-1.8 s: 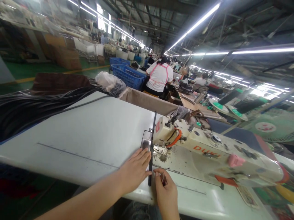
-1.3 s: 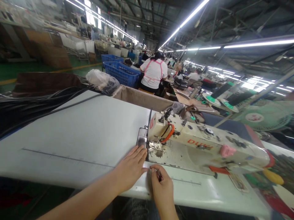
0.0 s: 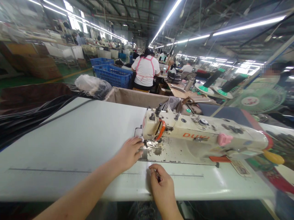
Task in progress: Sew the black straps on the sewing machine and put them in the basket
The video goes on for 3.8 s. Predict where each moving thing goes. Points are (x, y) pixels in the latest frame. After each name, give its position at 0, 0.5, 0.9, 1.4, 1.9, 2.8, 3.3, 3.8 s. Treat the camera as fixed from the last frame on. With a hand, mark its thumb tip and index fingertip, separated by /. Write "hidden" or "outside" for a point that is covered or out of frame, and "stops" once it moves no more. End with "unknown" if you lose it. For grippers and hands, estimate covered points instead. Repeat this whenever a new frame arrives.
black strap: (144, 142) (142, 139) (132, 121) (124, 130) (127, 137) (119, 159) (107, 158) (135, 184)
small thread snips: (157, 175) (157, 176) (156, 176) (156, 177) (156, 177) (167, 192) outside outside
left hand: (140, 150)/(145, 144) (147, 135)/(151, 133) (141, 140)/(143, 140) (138, 142)/(141, 143) (139, 151)/(142, 148) (141, 176)/(144, 158) (147, 171)/(146, 159) (141, 169)/(142, 161)
right hand: (153, 170)/(149, 171) (153, 170)/(149, 172) (153, 172)/(148, 172) (153, 173)/(148, 173) (153, 173)/(148, 173) (159, 183)/(154, 184) (206, 216)/(196, 219) outside

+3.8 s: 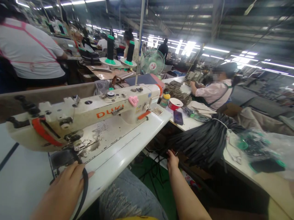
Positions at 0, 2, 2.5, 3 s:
black strap: (84, 193) (92, 185) (95, 188) (98, 190)
small thread snips: (171, 155) (154, 156) (158, 152) (162, 151)
right hand: (171, 148)/(170, 148) (155, 149)/(154, 152) (156, 146)/(155, 150) (160, 146)/(157, 149)

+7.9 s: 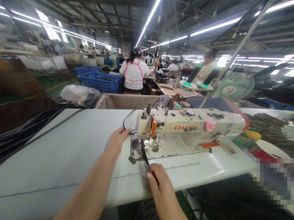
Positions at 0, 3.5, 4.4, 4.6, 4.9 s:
black strap: (147, 163) (145, 151) (145, 162) (145, 160) (143, 150)
small thread snips: (150, 171) hidden (153, 169) (156, 170) (157, 169)
right hand: (149, 172)/(145, 172) (148, 167)/(144, 155) (150, 166)/(146, 163) (151, 165)/(147, 167) (151, 164)/(148, 167)

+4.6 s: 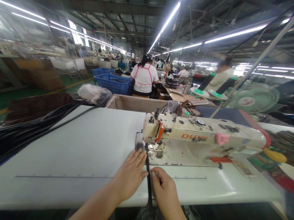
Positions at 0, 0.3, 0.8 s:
black strap: (148, 165) (147, 155) (145, 138)

